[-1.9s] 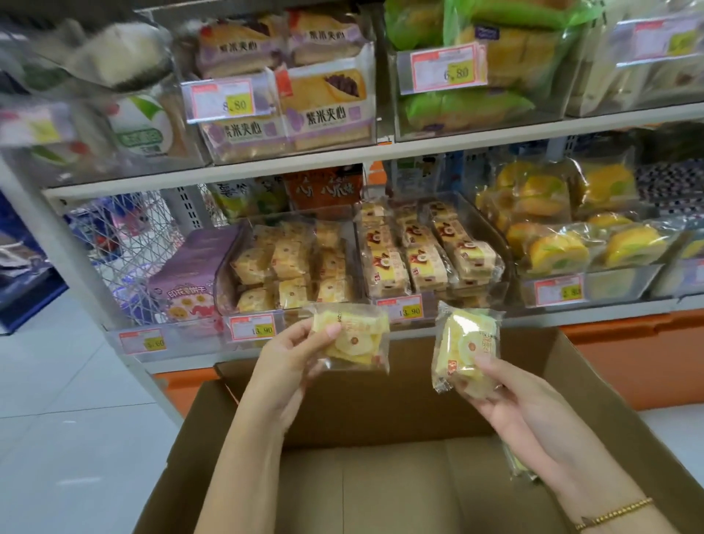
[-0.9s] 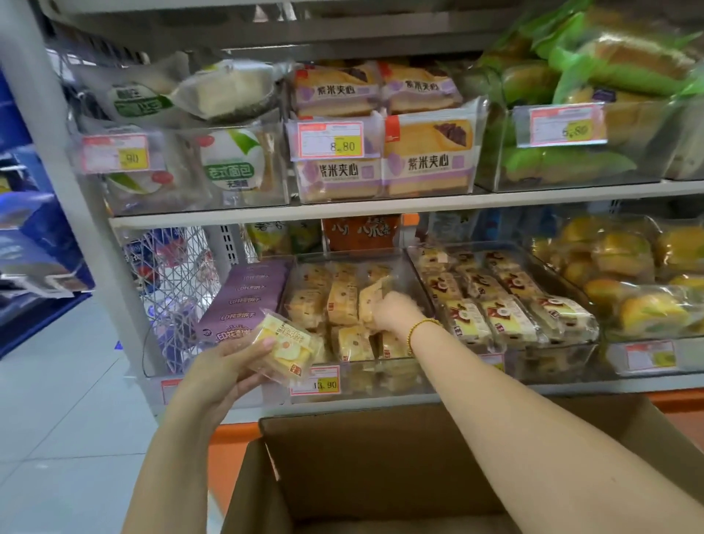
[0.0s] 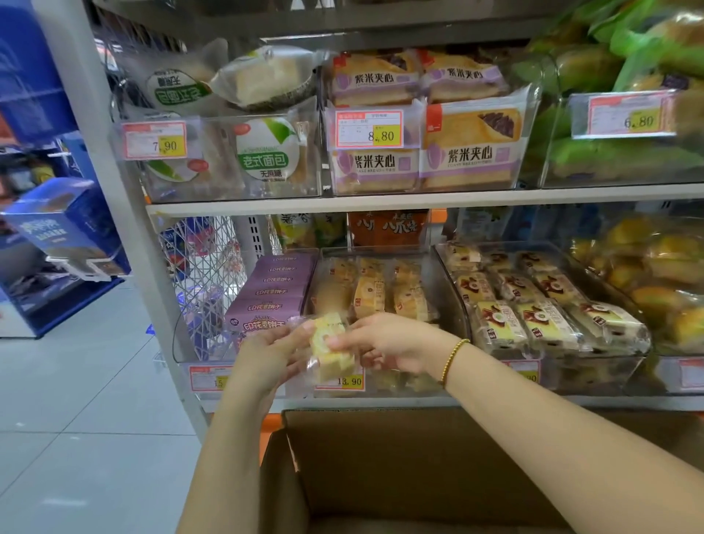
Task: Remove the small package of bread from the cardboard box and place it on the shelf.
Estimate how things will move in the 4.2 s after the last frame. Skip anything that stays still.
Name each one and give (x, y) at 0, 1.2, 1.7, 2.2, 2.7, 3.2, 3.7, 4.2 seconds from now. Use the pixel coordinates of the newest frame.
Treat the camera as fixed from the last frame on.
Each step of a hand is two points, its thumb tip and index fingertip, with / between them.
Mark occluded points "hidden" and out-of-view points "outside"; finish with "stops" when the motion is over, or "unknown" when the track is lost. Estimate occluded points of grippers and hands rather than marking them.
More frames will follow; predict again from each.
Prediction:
yellow wrapped cake packet: (330, 346) (331, 335) stops
cake packet with brown picture: hidden hidden hidden outside outside outside (443, 528) (602, 433)
cake packet with brown picture: hidden hidden hidden outside outside outside (510, 522) (703, 458)
left hand: (311, 325)/(306, 329) (317, 341)/(317, 327) (309, 351)/(314, 339) (326, 383)/(319, 417) outside outside outside/(437, 513) (614, 466)/(568, 429)
right hand: (325, 342)/(332, 345) (334, 322)/(344, 333) (335, 347)/(322, 320) (374, 447)/(380, 440) outside outside outside/(504, 507) outside/(669, 425)

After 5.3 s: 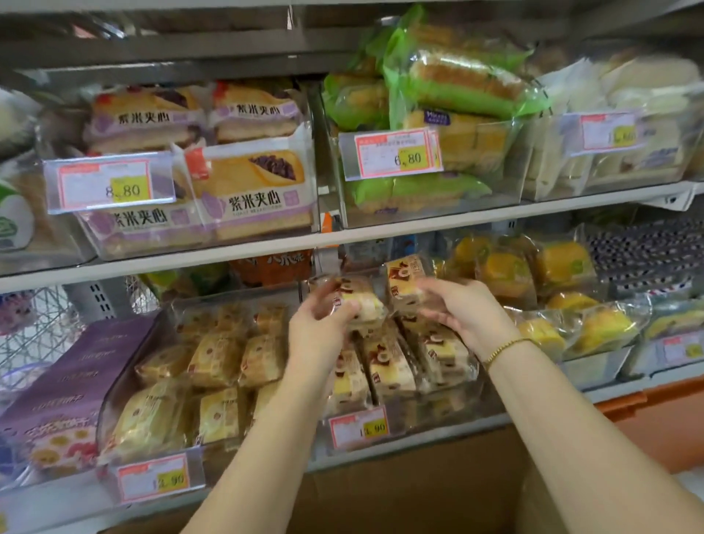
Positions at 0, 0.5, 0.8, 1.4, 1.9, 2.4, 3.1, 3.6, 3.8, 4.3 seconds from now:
cake packet with brown picture: (354, 299) (377, 285) (380, 288) (368, 278) (366, 284) stops
left hand: (356, 303)/(335, 277) (382, 283)/(375, 284) (373, 300)/(378, 266) (353, 287)/(356, 281) (359, 508)/outside outside outside outside outside outside
right hand: (411, 278)/(428, 283) (411, 266)/(420, 271) (418, 276)/(412, 271) (414, 282)/(395, 259) (385, 428)/(414, 444) outside outside outside outside outside

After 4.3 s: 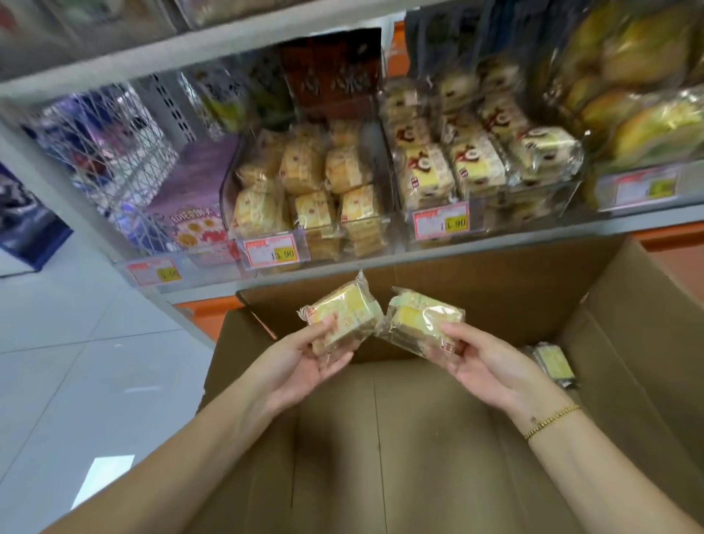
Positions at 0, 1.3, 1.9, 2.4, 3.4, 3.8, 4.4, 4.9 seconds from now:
yellow wrapped cake packet: (343, 314) (277, 216) (295, 212) (298, 200) (302, 195) stops
yellow wrapped cake packet: (424, 323) (354, 204) (347, 203) (345, 191) stops
yellow wrapped cake packet: outside outside outside outside outside outside (352, 507) (407, 418)
left hand: (334, 324)/(347, 320) (282, 234)/(282, 233) (299, 212)/(296, 231) (289, 204)/(307, 229) (339, 357)/(329, 378) unknown
right hand: (439, 329)/(423, 319) (366, 214)/(372, 211) (343, 225)/(363, 183) (348, 191)/(348, 166) (387, 336)/(390, 333) (468, 457)/(465, 441) (501, 395)/(495, 391) (540, 377)/(558, 358)

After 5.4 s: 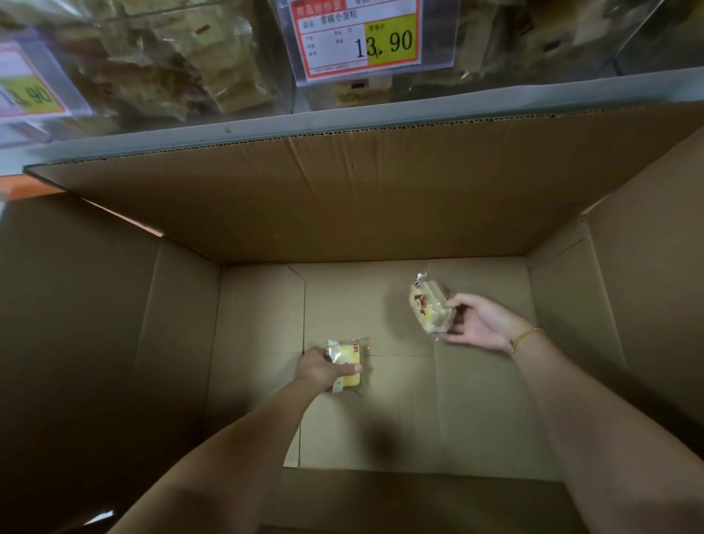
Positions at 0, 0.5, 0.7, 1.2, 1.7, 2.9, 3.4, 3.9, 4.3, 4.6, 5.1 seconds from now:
yellow wrapped cake packet: (344, 364) (328, 274) (304, 249) (87, 173) outside hidden outside outside outside outside outside
cake packet with brown picture: (430, 305) (380, 283) (364, 259) (262, 141) hidden hidden hidden hidden hidden hidden hidden
left hand: (363, 368)/(344, 364) (327, 272)/(343, 270) (299, 251)/(330, 245) (108, 267)/(222, 198) outside unknown
right hand: (440, 309)/(435, 301) (401, 293)/(370, 263) (365, 268)/(346, 240) (336, 212)/(358, 126) outside unknown

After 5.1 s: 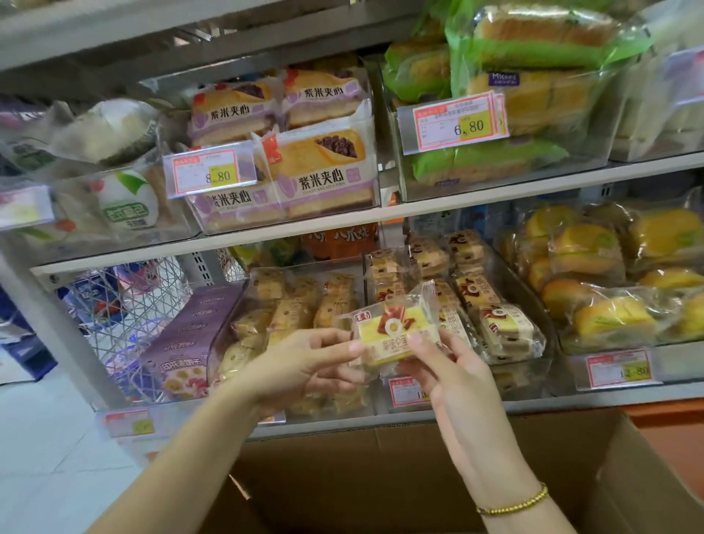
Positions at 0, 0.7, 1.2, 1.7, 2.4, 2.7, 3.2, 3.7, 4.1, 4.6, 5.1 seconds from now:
cake packet with brown picture: (394, 330) (426, 281) (390, 286) (378, 285) (383, 287) stops
left hand: (364, 355)/(370, 343) (400, 336)/(373, 305) (391, 343)/(379, 314) (352, 313)/(350, 302) (266, 305)/(274, 277) (253, 298)/(253, 272) (256, 342)/(262, 316) (251, 348)/(258, 317) (258, 341)/(260, 327) (278, 327)/(270, 306) (290, 334)/(284, 316)
right hand: (410, 339)/(414, 321) (413, 270)/(427, 276) (378, 272)/(407, 275) (364, 300)/(385, 273) (359, 276)/(373, 255) (320, 267)/(323, 256) (319, 293)/(324, 276) (259, 325)/(280, 302) (259, 345)/(281, 305) (279, 308)/(293, 297) (316, 287)/(316, 285)

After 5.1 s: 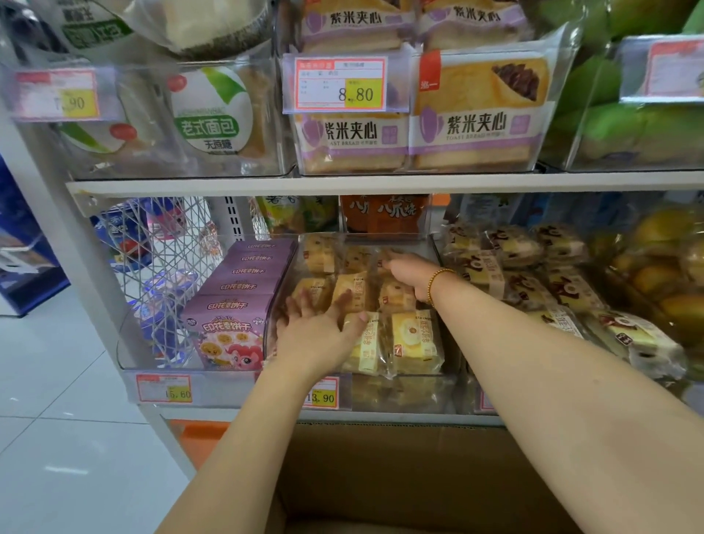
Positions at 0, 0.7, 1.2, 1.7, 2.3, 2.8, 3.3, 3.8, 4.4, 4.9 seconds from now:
left hand: (363, 312)/(348, 289) (373, 337)/(347, 302) (623, 391)/(601, 323) (629, 382)/(596, 322) (650, 338)/(602, 292) outside outside outside outside outside
right hand: (383, 261)/(377, 260) (382, 293)/(384, 283) (631, 337)/(606, 303) (610, 353)/(584, 312) (683, 356)/(662, 303) outside outside outside outside outside

